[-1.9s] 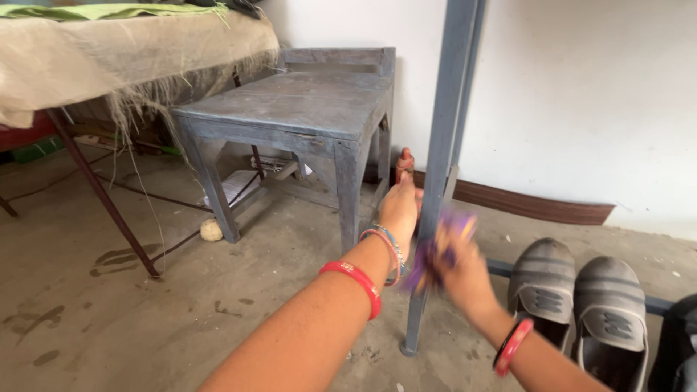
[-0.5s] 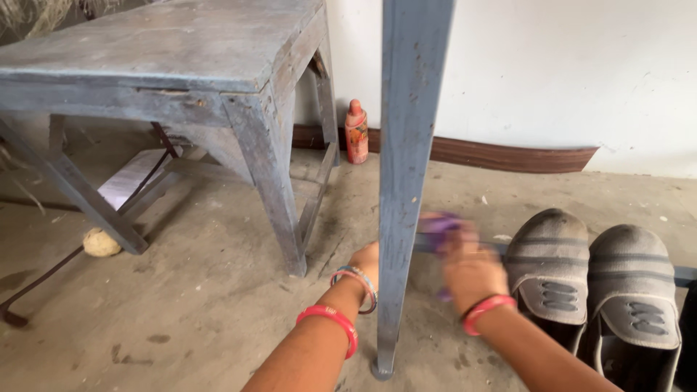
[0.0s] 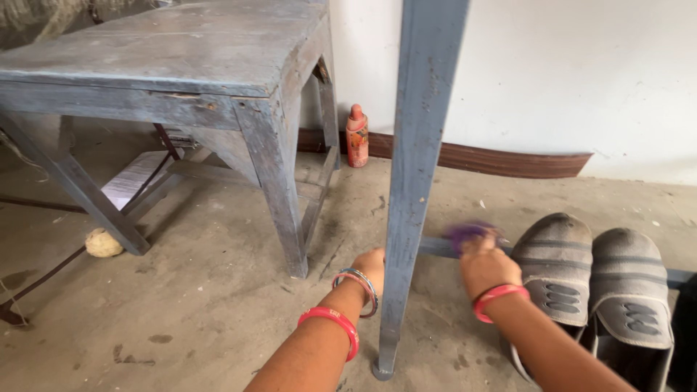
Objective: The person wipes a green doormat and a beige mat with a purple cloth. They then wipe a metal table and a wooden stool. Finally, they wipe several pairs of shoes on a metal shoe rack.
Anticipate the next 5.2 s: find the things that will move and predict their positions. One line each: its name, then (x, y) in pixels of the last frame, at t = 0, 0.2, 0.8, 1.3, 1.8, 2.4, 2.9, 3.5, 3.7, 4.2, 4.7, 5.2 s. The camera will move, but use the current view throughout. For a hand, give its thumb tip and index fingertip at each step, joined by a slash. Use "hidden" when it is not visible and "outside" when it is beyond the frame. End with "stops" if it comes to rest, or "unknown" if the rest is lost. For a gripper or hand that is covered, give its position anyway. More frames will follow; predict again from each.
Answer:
purple patterned cloth: (470, 235) (468, 169) (492, 66) (440, 188) (488, 299) outside hidden outside outside outside outside outside
left hand: (399, 270)/(392, 267) (396, 269)/(385, 270) (389, 265)/(386, 264) (379, 269)/(376, 261) (366, 292)/(353, 283) outside outside outside outside outside outside outside
right hand: (452, 267)/(459, 243) (503, 150)/(490, 148) (452, 117)/(462, 120) (427, 239)/(415, 215) (523, 264)/(478, 262) outside outside outside outside outside outside outside

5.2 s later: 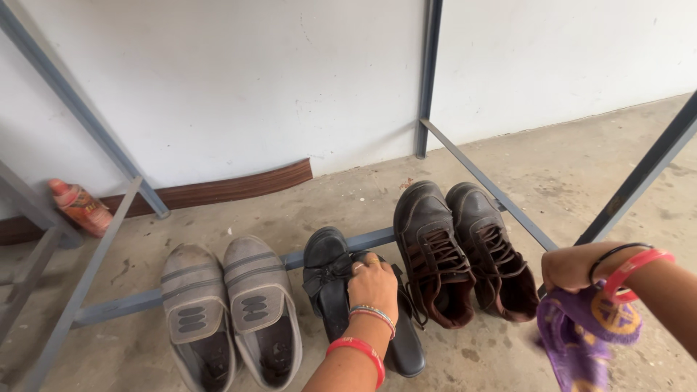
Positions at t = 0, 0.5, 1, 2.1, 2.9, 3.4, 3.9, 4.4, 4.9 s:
purple patterned cloth: (583, 332) (526, 290) outside (659, 159) (569, 260) (599, 238) outside outside (538, 161)
black sandal with bow: (392, 316) (380, 278) (377, 266) stops
left hand: (379, 289)/(377, 273) (382, 254)/(380, 245) (485, 231)/(475, 214) (619, 200)/(590, 162) (568, 238)/(569, 204) (583, 241)/(582, 210) (606, 181)/(593, 193) (561, 190)/(548, 202) (469, 177)/(459, 181)
right hand: (566, 291)/(561, 301) (540, 257)/(512, 266) outside (601, 184)/(669, 148) (566, 267)/(567, 246) (570, 241)/(590, 222) outside (669, 110)/outside (516, 197)/(505, 169)

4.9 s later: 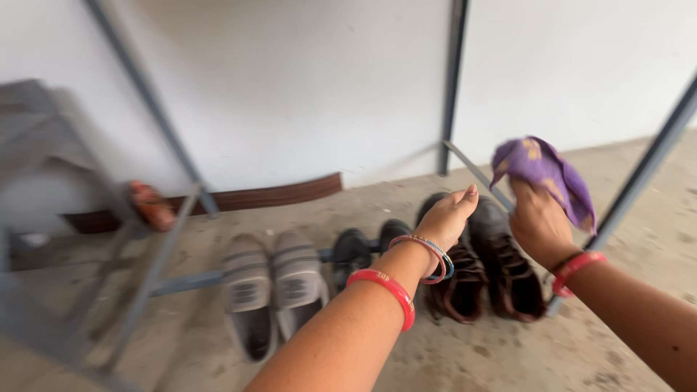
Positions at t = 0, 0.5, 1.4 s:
purple patterned cloth: (541, 174) (211, 157) outside
left hand: (477, 182)/(471, 188) (207, 148)/(252, 182) outside
right hand: (522, 205)/(513, 180) (216, 194)/(212, 162) outside

